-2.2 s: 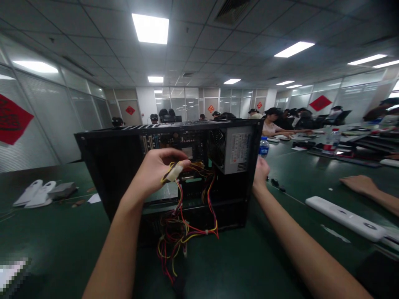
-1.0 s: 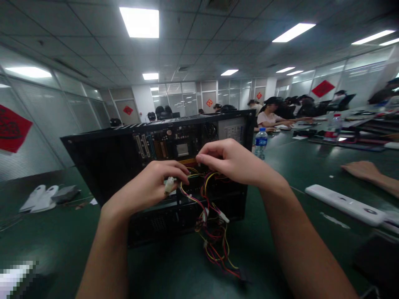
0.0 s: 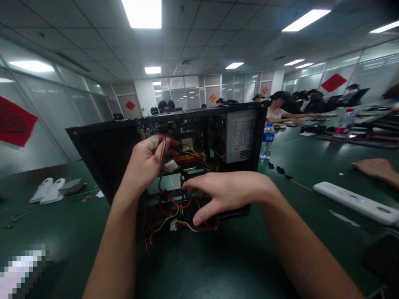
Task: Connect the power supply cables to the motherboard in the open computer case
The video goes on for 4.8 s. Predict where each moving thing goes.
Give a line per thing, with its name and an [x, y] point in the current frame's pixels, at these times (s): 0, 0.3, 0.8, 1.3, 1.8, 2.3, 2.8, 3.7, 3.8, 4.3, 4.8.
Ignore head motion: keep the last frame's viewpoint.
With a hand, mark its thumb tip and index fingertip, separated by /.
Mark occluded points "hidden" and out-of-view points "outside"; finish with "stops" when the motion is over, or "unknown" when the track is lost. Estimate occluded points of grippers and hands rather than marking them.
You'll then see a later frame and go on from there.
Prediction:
yellow-black CPU power cable with white plug: [153, 143] [156, 146] [157, 149] [151, 163] [165, 174] [148, 152] [151, 161] [156, 172] [156, 172] [154, 171] [152, 162]
multicolored power cable with white Molex plugs: [178, 212] [189, 211] [184, 210] [197, 183] [203, 180] [197, 197] [198, 204] [189, 188] [186, 189] [187, 182] [232, 144]
red-yellow power cable with black SATA plug: [153, 231] [171, 230] [168, 231] hidden hidden hidden [216, 206] [200, 261] [190, 269] stops
left hand: [173, 141]/[177, 144] [178, 140]/[183, 140] [182, 144]/[187, 144] [181, 168]/[185, 167] [196, 185]/[196, 191] [171, 164]/[172, 169] [177, 176]/[182, 174] [183, 182]/[190, 177] [183, 182]/[190, 177] [183, 171]/[190, 171] [176, 163]/[176, 172]
right hand: [193, 227]/[183, 195] [185, 191]/[185, 198] [187, 183]/[188, 189] [206, 151]/[203, 156] [211, 134]/[210, 142] [234, 191]/[229, 194] [245, 179]/[236, 187] [197, 200]/[185, 181] [192, 201]/[184, 184] [191, 183]/[197, 191] [243, 118]/[224, 126]

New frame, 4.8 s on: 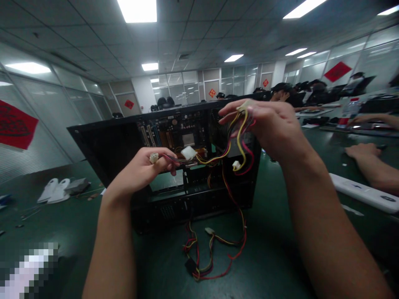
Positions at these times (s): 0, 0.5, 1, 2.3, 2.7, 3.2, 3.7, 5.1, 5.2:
yellow-black CPU power cable with white plug: [154, 158] [157, 158] [148, 138] [145, 135] [143, 136] [191, 205] [270, 254] [243, 247] [252, 245]
multicolored power cable with white Molex plugs: [234, 137] [295, 103] [309, 172] [302, 244] stops
24-pin power cable with black connector: hidden hidden hidden hidden hidden hidden [197, 188] [144, 131] [140, 130]
left hand: [177, 158]/[179, 168] [181, 156]/[189, 158] [164, 140]/[168, 140] [164, 142]/[163, 134] [163, 142]/[162, 136] [188, 214]/[200, 190] [189, 206]/[200, 180] [158, 129]/[165, 138] [157, 128]/[165, 136]
right hand: [244, 109]/[225, 119] [371, 58]/[339, 86] [349, 88]/[308, 133] [210, 184]/[203, 185] [207, 183]/[200, 185] [196, 140]/[198, 143] [195, 142]/[198, 143] [184, 213]/[187, 200] [185, 214]/[186, 197]

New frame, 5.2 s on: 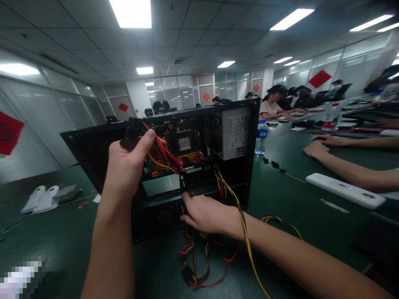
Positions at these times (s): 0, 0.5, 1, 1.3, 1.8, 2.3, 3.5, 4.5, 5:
yellow-black CPU power cable with white plug: [249, 248] [268, 242] [264, 264] [267, 272] [258, 278] [260, 282] [256, 267] stops
24-pin power cable with black connector: [137, 135] [147, 133] [147, 132] [149, 135] [152, 135] [153, 135] [186, 162] [187, 149] [184, 155]
left hand: [155, 132]/[162, 140] [171, 134]/[174, 144] [171, 134]/[175, 141] [172, 136]/[175, 143] [174, 136]/[177, 142] [174, 137]/[178, 144] [200, 176]/[185, 190] [193, 159]/[190, 138] [191, 169]/[187, 144]
right hand: [183, 218]/[183, 201] [212, 225]/[212, 225] [231, 220]/[227, 228] [226, 232]/[222, 232] [215, 216]/[214, 223] [219, 221]/[215, 225] [194, 170]/[192, 172] [192, 145]/[188, 155] [189, 152]/[184, 161]

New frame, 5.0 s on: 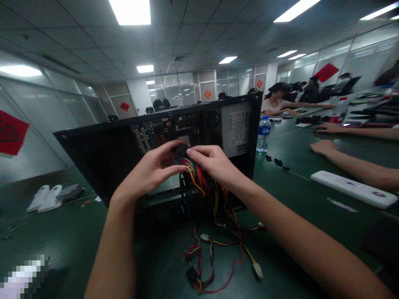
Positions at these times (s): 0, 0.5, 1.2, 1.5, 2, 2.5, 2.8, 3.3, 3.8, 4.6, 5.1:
24-pin power cable with black connector: [181, 154] [183, 157] [183, 160] [183, 161] [184, 162] [176, 162] [181, 163] [185, 160] [188, 171] stops
left hand: [188, 169]/[185, 143] [188, 174]/[188, 147] [188, 174]/[188, 150] [189, 176]/[189, 151] [191, 178]/[190, 153] [184, 176]/[183, 152] [188, 180]/[188, 154] [187, 165]/[189, 167] [190, 173]/[187, 183] [182, 173]/[181, 182] [183, 172]/[181, 182]
right hand: [186, 151]/[181, 160] [180, 159]/[183, 170] [178, 172]/[181, 171] [179, 171]/[181, 170] [180, 171]/[184, 171] [190, 156]/[184, 158] [190, 175]/[179, 177] [190, 161]/[187, 161] [196, 170]/[193, 170] stops

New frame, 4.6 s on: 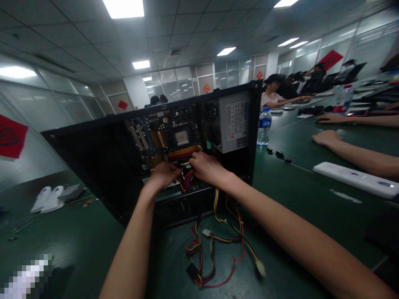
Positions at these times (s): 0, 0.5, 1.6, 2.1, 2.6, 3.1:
left hand: [181, 170]/[180, 179] [183, 169]/[180, 179] [182, 171]/[182, 176] [182, 167]/[180, 169] stops
right hand: [196, 169]/[193, 167] [195, 169]/[192, 168] [188, 166]/[186, 165] [198, 165]/[195, 165] stops

